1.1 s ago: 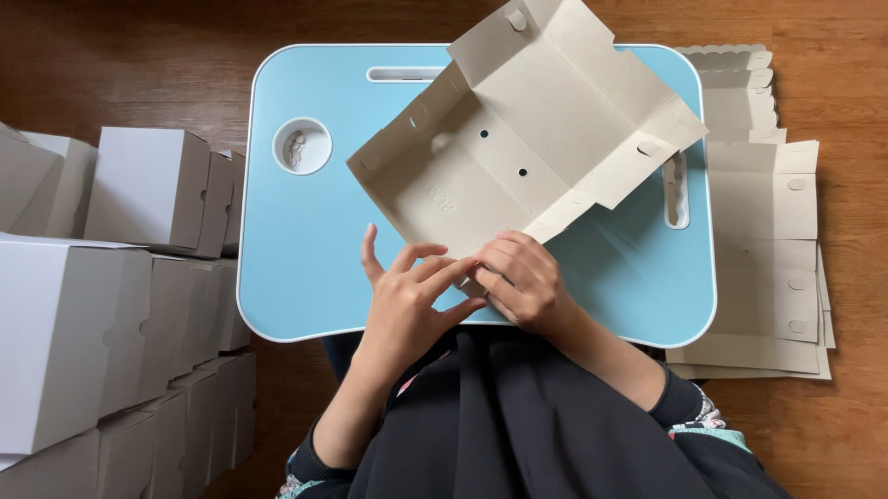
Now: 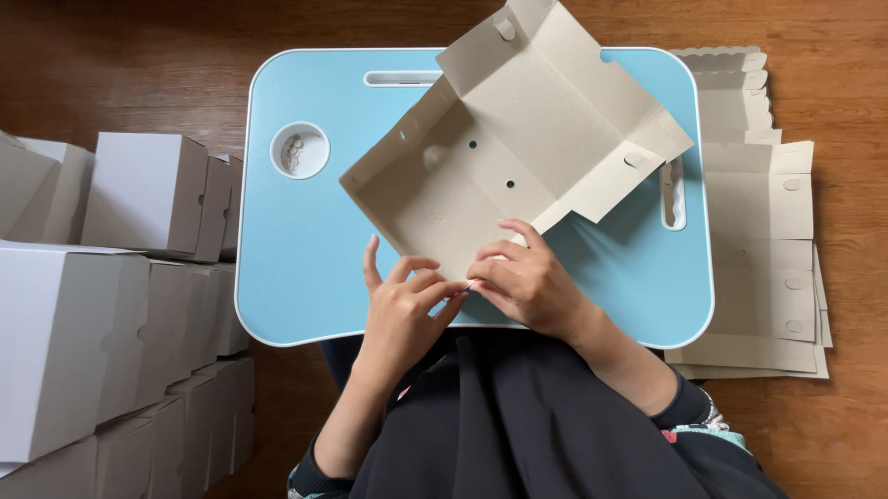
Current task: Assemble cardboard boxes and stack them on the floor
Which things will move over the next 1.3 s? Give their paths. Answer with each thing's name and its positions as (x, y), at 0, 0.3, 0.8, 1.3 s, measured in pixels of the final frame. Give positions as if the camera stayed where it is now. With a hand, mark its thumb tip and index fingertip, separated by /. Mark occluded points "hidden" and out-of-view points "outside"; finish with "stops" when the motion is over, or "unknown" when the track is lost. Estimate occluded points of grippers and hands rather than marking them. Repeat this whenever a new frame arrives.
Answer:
partly folded cardboard box: (508, 152) (502, 155) (511, 160) (505, 172)
left hand: (464, 289)/(462, 289) (454, 293)/(465, 266) (461, 293)/(483, 287) (474, 272)/(478, 249)
right hand: (473, 277)/(471, 272) (605, 229)/(593, 209) (545, 209)/(548, 211) (504, 274)/(507, 264)

